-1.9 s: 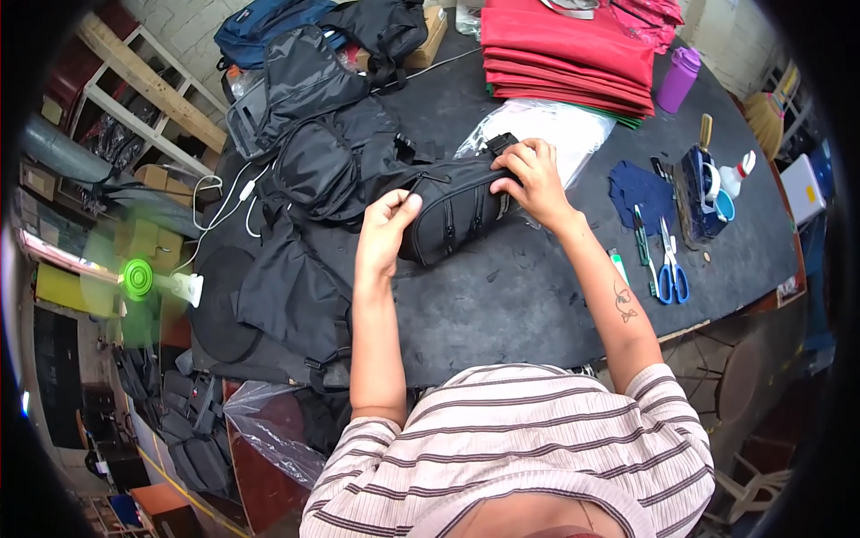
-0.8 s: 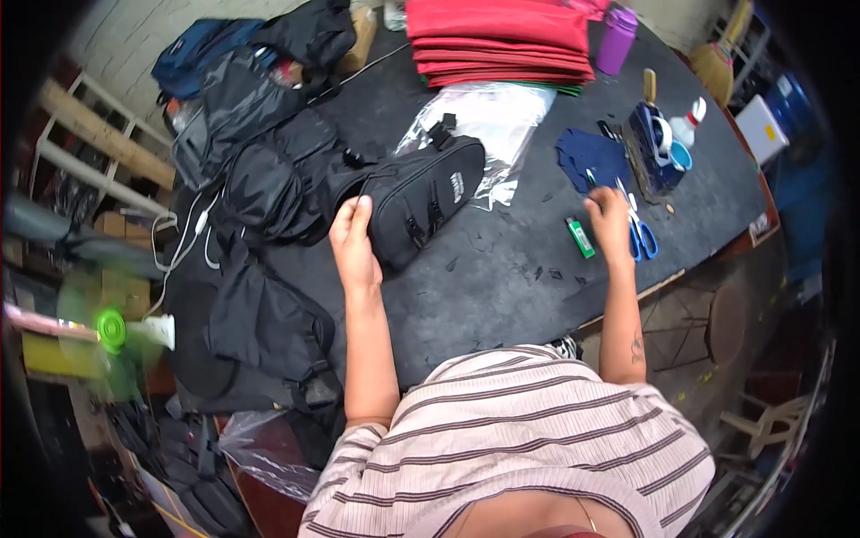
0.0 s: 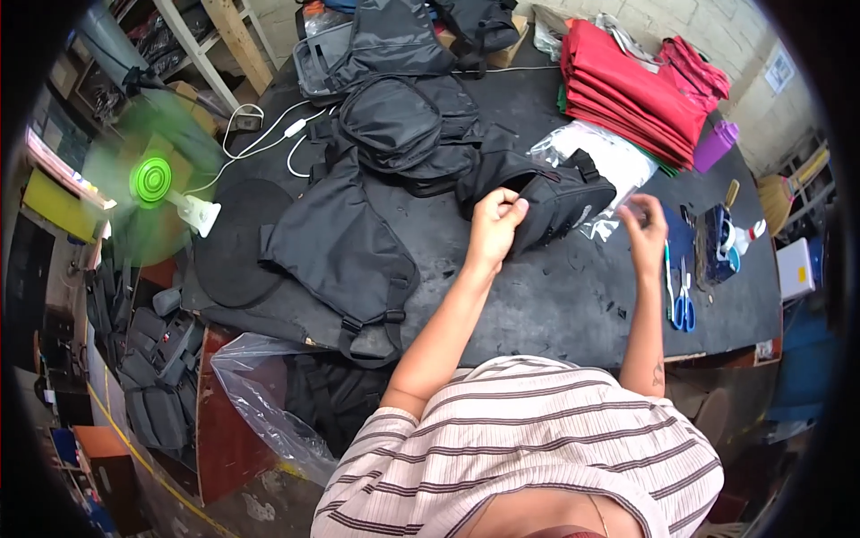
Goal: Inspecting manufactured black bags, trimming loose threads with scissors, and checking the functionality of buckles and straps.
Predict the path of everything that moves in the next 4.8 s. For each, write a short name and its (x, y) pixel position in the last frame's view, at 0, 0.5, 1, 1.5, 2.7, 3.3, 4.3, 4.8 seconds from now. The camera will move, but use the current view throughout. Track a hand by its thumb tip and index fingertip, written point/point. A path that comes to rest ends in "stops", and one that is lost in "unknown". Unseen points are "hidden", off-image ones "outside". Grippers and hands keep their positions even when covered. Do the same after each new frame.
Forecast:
black Yamaha bag: (554, 202) (562, 197) (566, 204) (568, 210) (565, 227) (564, 208) stops
small thread snips: (634, 213) (585, 230) (597, 247) (632, 228) (609, 227) (617, 285) stops
left hand: (526, 202)/(526, 203) (533, 214)/(531, 215) (543, 224)/(545, 223) (571, 226)/(569, 216) (544, 254)/(539, 232) (474, 385)/(474, 384) (434, 439)/(438, 435) (434, 439)/(442, 437)
right hand: (628, 213)/(638, 204) (559, 218)/(563, 219) (572, 236)/(578, 225) (611, 232)/(608, 222) (595, 227)/(602, 208) (629, 351)/(635, 344) (598, 457)/(591, 447) (629, 445)/(618, 443)

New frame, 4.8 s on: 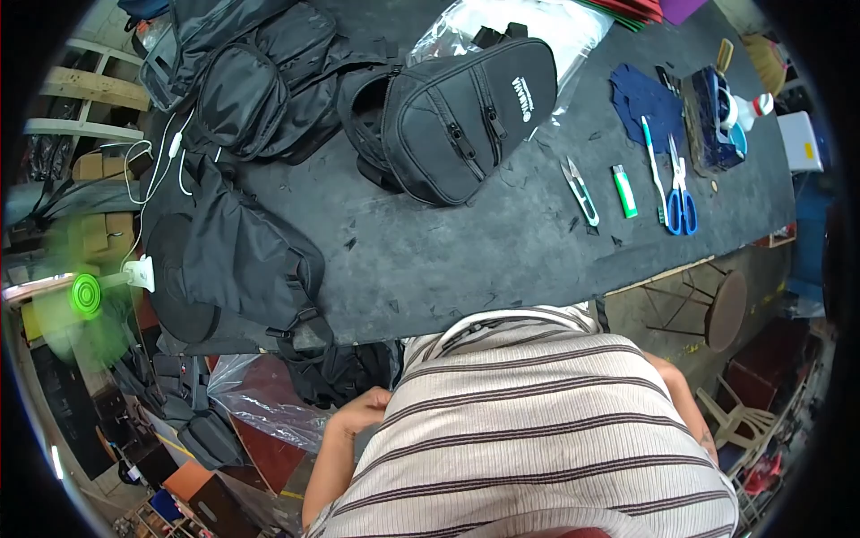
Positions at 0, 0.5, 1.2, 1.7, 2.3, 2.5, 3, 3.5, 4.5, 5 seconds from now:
black Yamaha bag: (464, 118) (464, 118) (464, 118) (464, 118) (464, 118) (464, 118) (464, 118) (475, 105) (501, 110) (499, 111)
small thread snips: (580, 192) (580, 192) (580, 192) (580, 192) (580, 192) (573, 176) (584, 161) (456, 169) (534, 151) (593, 104)
left hand: (397, 417)/(408, 410) (400, 382)/(403, 359) (391, 344)/(396, 349) (378, 340)/(384, 338) (376, 313)/(380, 307) (379, 213)/(381, 199) (408, 162)/(409, 158) (410, 163)/(418, 166) (453, 136)/(452, 127) (456, 136)/(429, 115)
right hand: (621, 391)/(612, 381) (593, 348)/(587, 337) (607, 302)/(602, 312) (594, 297)/(588, 298) (589, 219)/(599, 196) (573, 194)/(582, 171) (565, 165)/(580, 144) (465, 180)/(465, 163) (496, 145)/(507, 127) (565, 97)/(561, 105)

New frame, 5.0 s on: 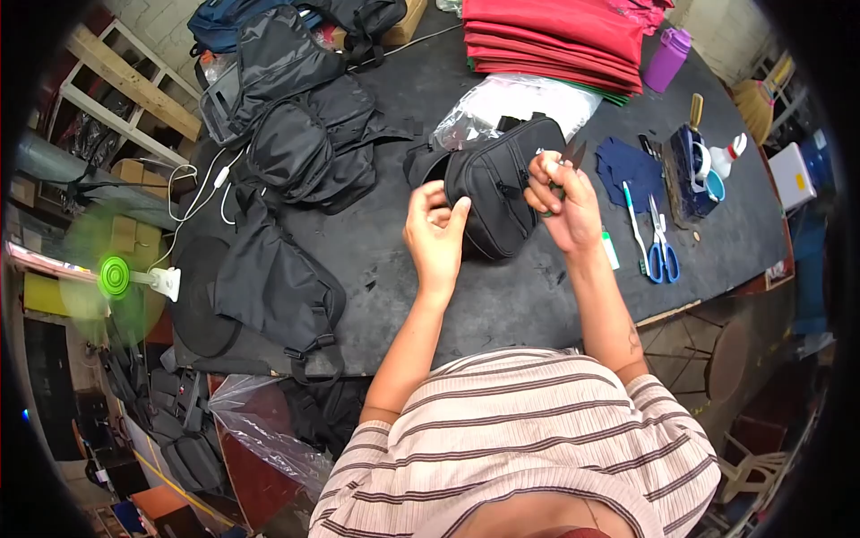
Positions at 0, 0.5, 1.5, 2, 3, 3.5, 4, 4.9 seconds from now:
black Yamaha bag: (497, 182) (500, 179) (506, 172) (513, 190) (515, 192) (515, 189) (514, 189) (502, 208)
small thread snips: (564, 171) (504, 204) (480, 190) (485, 188) (496, 182) (506, 192) (490, 191) (498, 155)
left hand: (464, 200)/(445, 183) (447, 192)/(445, 190) (474, 207)/(447, 177) (463, 199)/(457, 192) (452, 202)/(450, 192) (459, 193)/(455, 185) (459, 194)/(450, 179) (466, 170)/(427, 148)
right hand: (543, 167)/(541, 174) (499, 211)/(505, 187) (488, 193)/(482, 172) (494, 175)/(492, 165) (503, 194)/(507, 182) (507, 202)/(514, 187) (500, 203)/(501, 185) (508, 150)/(525, 143)

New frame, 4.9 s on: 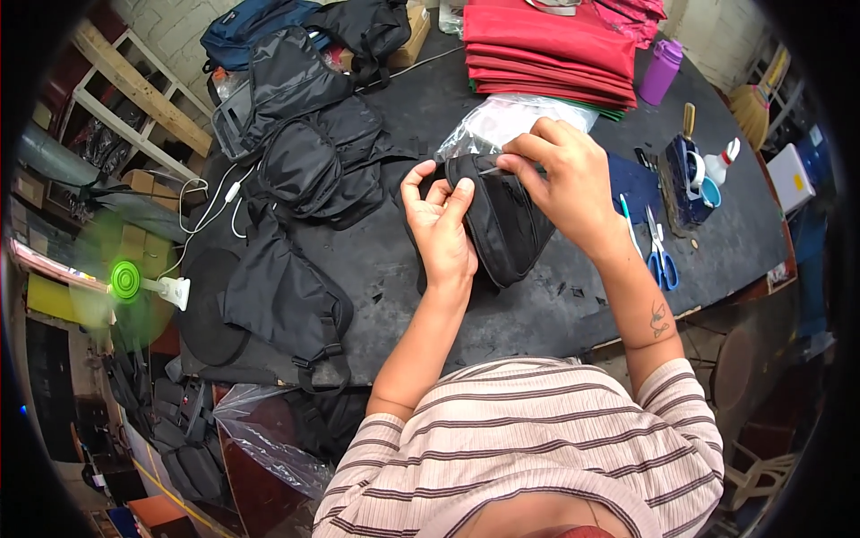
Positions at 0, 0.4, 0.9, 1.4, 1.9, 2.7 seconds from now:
black Yamaha bag: (504, 219) (502, 222) (512, 214) (509, 211) (501, 221) (505, 241)
small thread snips: (499, 168) (498, 162) (510, 164) (527, 180) (558, 173) (549, 300)
left hand: (469, 183)/(433, 163) (477, 183)/(440, 161) (500, 200)/(458, 151) (488, 196)/(435, 151) (445, 209)/(417, 177) (460, 268)/(463, 251)
right hand: (508, 164)/(523, 157) (514, 167)/(525, 163) (521, 164)/(535, 162) (542, 197)/(552, 193) (544, 191)/(564, 170) (526, 301)/(534, 290)

